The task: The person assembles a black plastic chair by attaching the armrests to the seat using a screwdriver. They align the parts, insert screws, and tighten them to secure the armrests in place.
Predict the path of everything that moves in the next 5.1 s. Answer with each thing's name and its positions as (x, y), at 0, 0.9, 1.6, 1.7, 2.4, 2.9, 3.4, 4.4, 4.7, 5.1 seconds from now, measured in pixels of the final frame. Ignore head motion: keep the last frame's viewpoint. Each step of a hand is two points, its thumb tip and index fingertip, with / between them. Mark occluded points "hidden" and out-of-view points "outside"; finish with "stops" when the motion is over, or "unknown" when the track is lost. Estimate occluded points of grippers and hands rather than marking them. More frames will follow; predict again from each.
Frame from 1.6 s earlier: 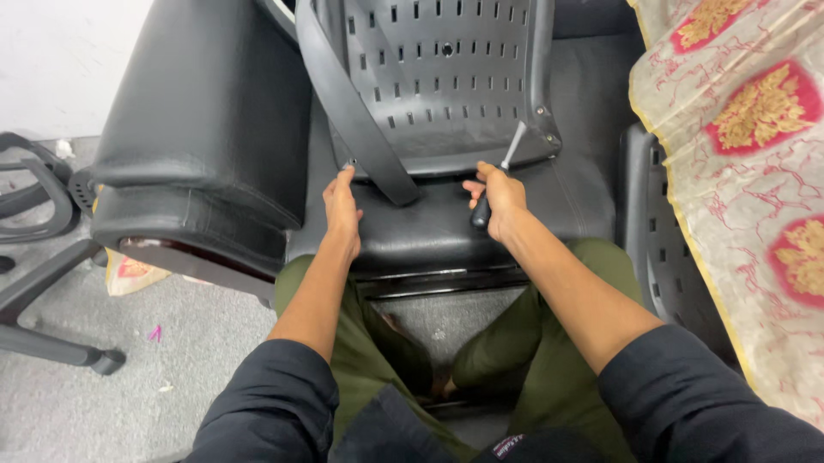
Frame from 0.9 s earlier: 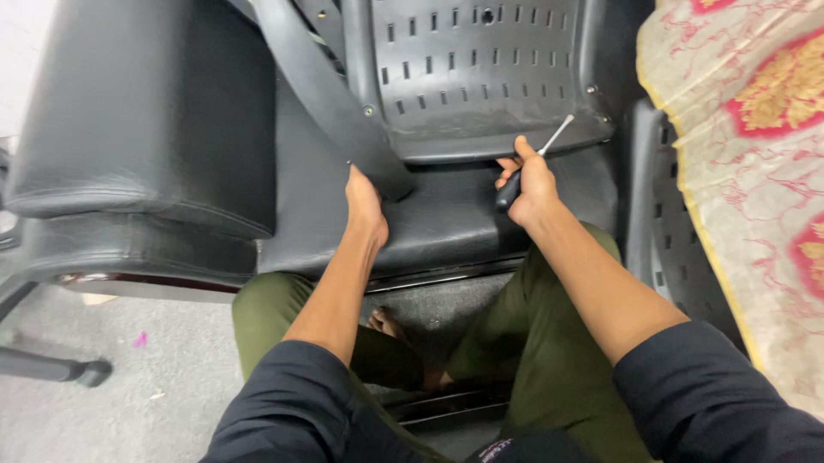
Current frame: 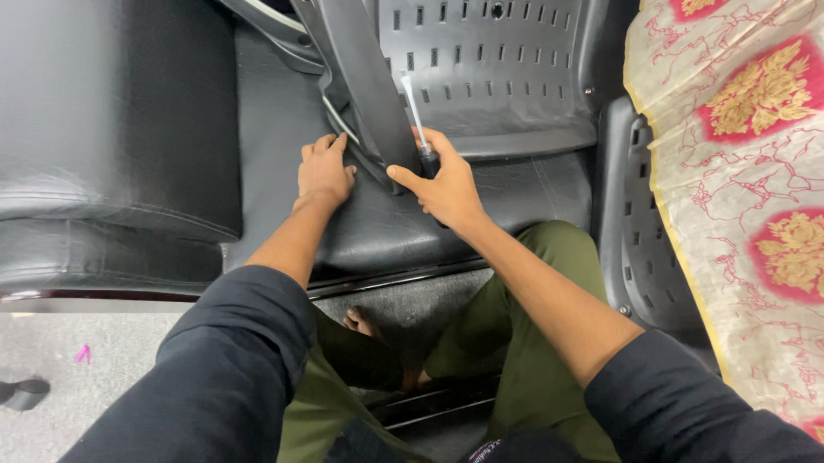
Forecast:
black-handled screwdriver: (422, 139) (375, 150) (352, 173) (354, 175) (472, 157) (499, 172) (542, 186) (499, 186) (499, 185) (496, 176)
black plastic loop armrest: (360, 71) (301, 81) (248, 96) (250, 97) (246, 107) (246, 107) (246, 107) (250, 115) (253, 117) (292, 133)
left hand: (351, 170)/(342, 137) (294, 182)/(293, 175) (289, 189)/(280, 170) (287, 188)/(277, 168) (213, 176)/(232, 190) (209, 165)/(246, 185) (372, 106)/(364, 130) (163, 77)/(114, 110) (154, 111)/(124, 121) (225, 119)/(194, 140)
right hand: (391, 173)/(412, 132) (349, 192)/(377, 154) (338, 215)/(360, 174) (337, 218)/(359, 177) (439, 161)/(451, 172) (470, 153)/(471, 174) (515, 161)/(533, 178) (469, 144)/(476, 160) (473, 140)/(479, 152) (469, 127)/(474, 142)

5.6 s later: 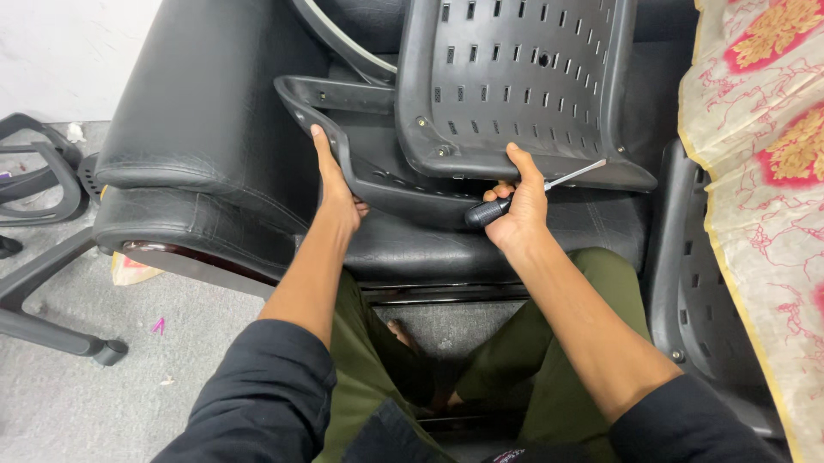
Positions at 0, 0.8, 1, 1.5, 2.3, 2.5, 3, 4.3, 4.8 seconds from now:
black-handled screwdriver: (534, 192) (519, 196) (507, 205) (634, 206) (642, 213) (645, 216) (645, 222) (586, 163) (516, 213)
black perforated plastic chair seat: (530, 60) (516, 76) (510, 82) (506, 85) (529, 69) (550, 54) (551, 62) (627, 54) (574, 83)
black plastic loop armrest: (373, 154) (389, 176) (387, 180) (392, 183) (397, 161) (400, 135) (400, 121) (476, 74) (418, 75)
left hand: (312, 130)/(364, 168) (347, 146)/(398, 166) (358, 145)/(397, 167) (366, 151)/(384, 191) (395, 125)/(396, 165) (414, 108)/(394, 130) (419, 84)/(387, 114) (511, 28)/(428, 57) (453, 95)/(379, 82)
right hand: (512, 146)/(518, 166) (482, 163)/(485, 179) (471, 176)/(478, 196) (596, 184)/(609, 208) (621, 183)/(624, 196) (630, 184)/(633, 197) (638, 192)/(629, 207) (564, 186)/(599, 138) (511, 215)/(533, 178)

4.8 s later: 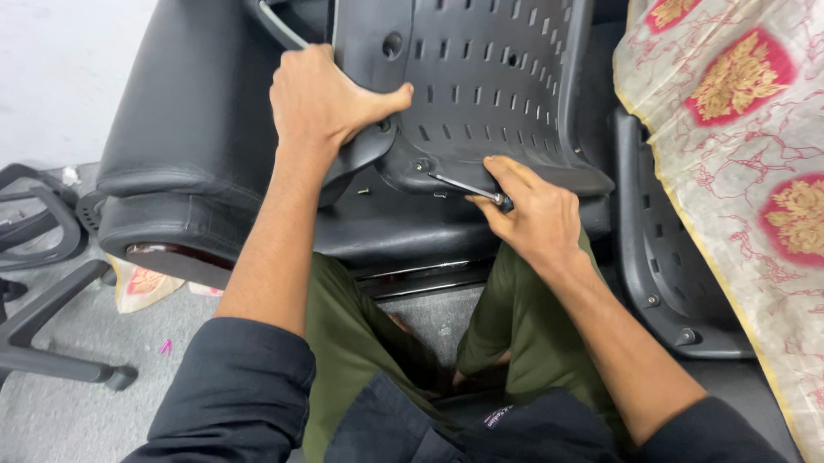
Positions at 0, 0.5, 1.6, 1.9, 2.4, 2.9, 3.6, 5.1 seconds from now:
black-handled screwdriver: (479, 193) (443, 221) (441, 208) (485, 197) (488, 135) (482, 158) (390, 185) (396, 84)
black perforated plastic chair seat: (502, 64) (455, 109) (447, 123) (450, 125) (450, 125) (450, 125) (460, 115) (490, 58)
black plastic loop armrest: (367, 77) (339, 88) (315, 94) (320, 90) (320, 85) (328, 76) (297, 88) (295, 91)
left hand: (404, 92)/(337, 90) (386, 94)/(310, 98) (361, 80)/(315, 84) (362, 76)/(314, 88) (372, 90)/(316, 100) (378, 85)/(322, 92) (352, 98)/(309, 97) (345, 101)/(300, 99)
right hand: (475, 196)/(488, 159) (442, 237)/(450, 207) (439, 236)/(450, 212) (461, 184)/(463, 203) (462, 137)/(467, 141) (455, 164)/(461, 167) (412, 194)/(376, 184) (409, 144)/(369, 101)

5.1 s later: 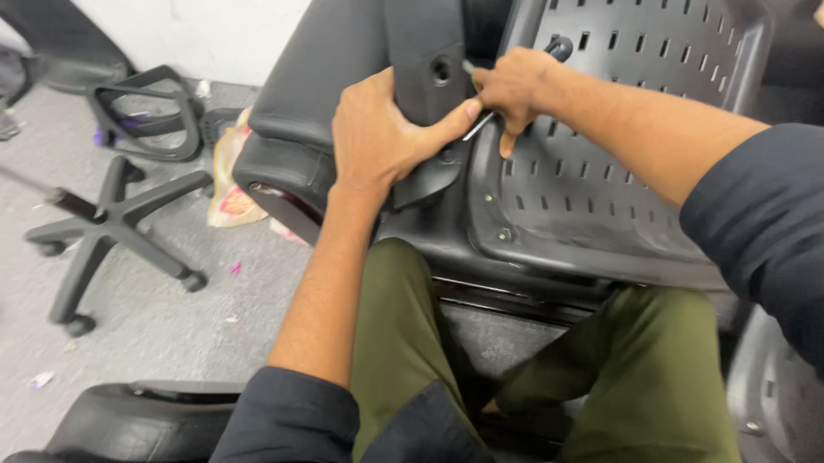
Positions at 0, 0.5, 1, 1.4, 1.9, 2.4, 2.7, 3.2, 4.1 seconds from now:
black-handled screwdriver: (512, 96) hidden hidden hidden hidden (790, 38) (611, 190) (604, 203) (654, 189)
black perforated plastic chair seat: (631, 96) (687, 94) (740, 91) (745, 90) (742, 95) (739, 103) (775, 104) (765, 103) (752, 104)
black plastic loop armrest: (427, 84) (489, 69) (527, 87) (529, 86) (535, 96) (533, 102) (545, 120) (535, 126) (531, 128)
left hand: (475, 107)/(427, 93) (536, 95)/(476, 95) (583, 83)/(486, 98) (579, 83)/(500, 94) (577, 101)/(527, 97) (577, 106)/(531, 106) (587, 117)/(547, 114) (582, 120)/(540, 117) (580, 122)/(534, 119)

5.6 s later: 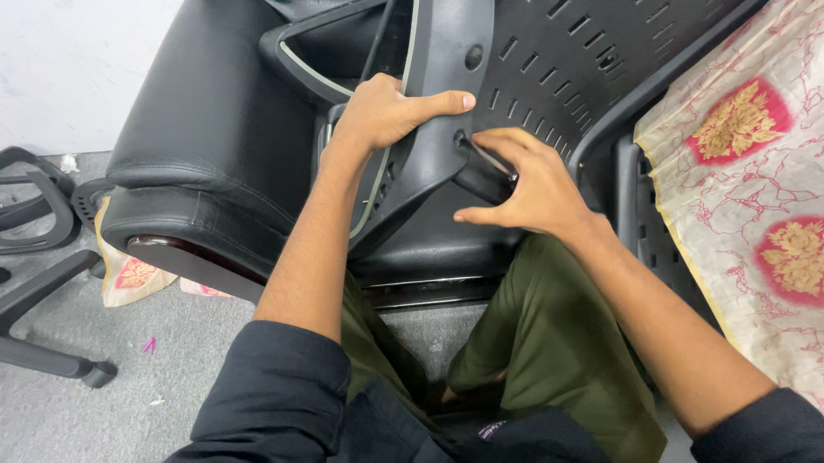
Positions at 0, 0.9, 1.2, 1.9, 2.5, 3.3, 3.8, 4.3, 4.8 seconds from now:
black-handled screwdriver: (496, 163) (499, 176) (502, 171) (499, 140) (460, 170) (459, 219) (611, 74) (535, 163) (626, 159)
black perforated plastic chair seat: (588, 62) (564, 61) (547, 58) (510, 58) (497, 98) (485, 120) (539, 114) stops
black plastic loop armrest: (422, 122) (423, 117) (416, 111) (396, 86) (387, 90) (417, 107) (430, 112) (438, 163) (548, 126)
left hand: (460, 107)/(425, 120) (456, 106)/(410, 135) (446, 102)/(410, 129) (419, 75)/(379, 111) (398, 76)/(376, 136) (441, 108)/(391, 153) (475, 110)/(415, 143) (512, 185)/(456, 142) (388, 83)/(404, 71)
right hand: (466, 205)/(479, 140) (483, 194)/(495, 149) (490, 186)/(499, 146) (485, 148)/(491, 115) (446, 187)/(446, 159) (432, 239)/(441, 211) (554, 111)/(563, 65) (541, 234)/(543, 162) (583, 224)/(623, 169)

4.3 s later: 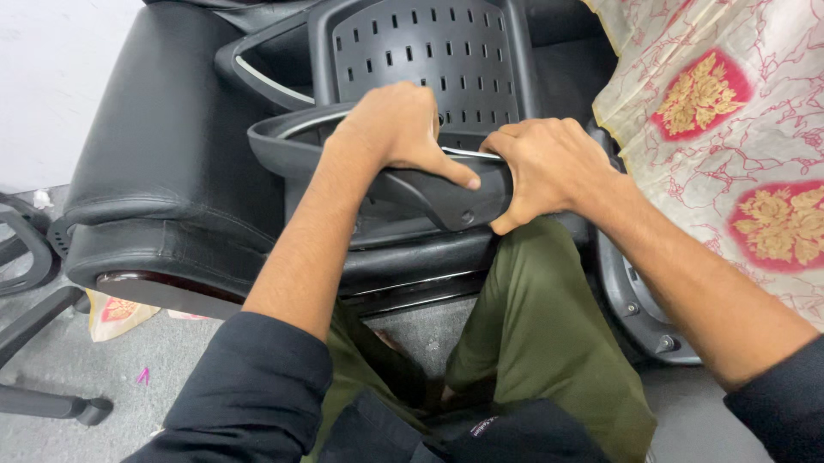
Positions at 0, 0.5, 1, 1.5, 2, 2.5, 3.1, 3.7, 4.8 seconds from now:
black-handled screwdriver: (489, 156) (581, 141) (676, 158) (694, 150) (763, 93) (769, 86) (732, 85) (694, 102) (648, 101)
black perforated plastic chair seat: (431, 90) (431, 90) (431, 90) (456, 124) (442, 124) (436, 127) (441, 127) (425, 135) (367, 137)
black plastic loop armrest: (393, 167) (501, 118) (611, 138) (625, 145) (664, 125) (672, 125) (654, 127) (630, 138) (588, 134)
small metal screw: hidden hidden (464, 216) hidden hidden hidden (439, 205) hidden hidden
left hand: (467, 180)/(409, 144) (337, 93)/(353, 79) (466, 187)/(478, 187) (466, 192)/(473, 229) (452, 197)/(443, 224) (454, 190)/(444, 219) (453, 195)/(468, 183) (432, 154)/(426, 145) (399, 142)/(380, 162)
right hand: (504, 226)/(497, 154) (546, 211)/(580, 151) (607, 166)/(635, 169) (626, 149)/(660, 167) (687, 82)/(710, 110) (693, 78)/(724, 109) (657, 97)/(712, 123) (624, 124)/(679, 127) (580, 122)/(634, 128)

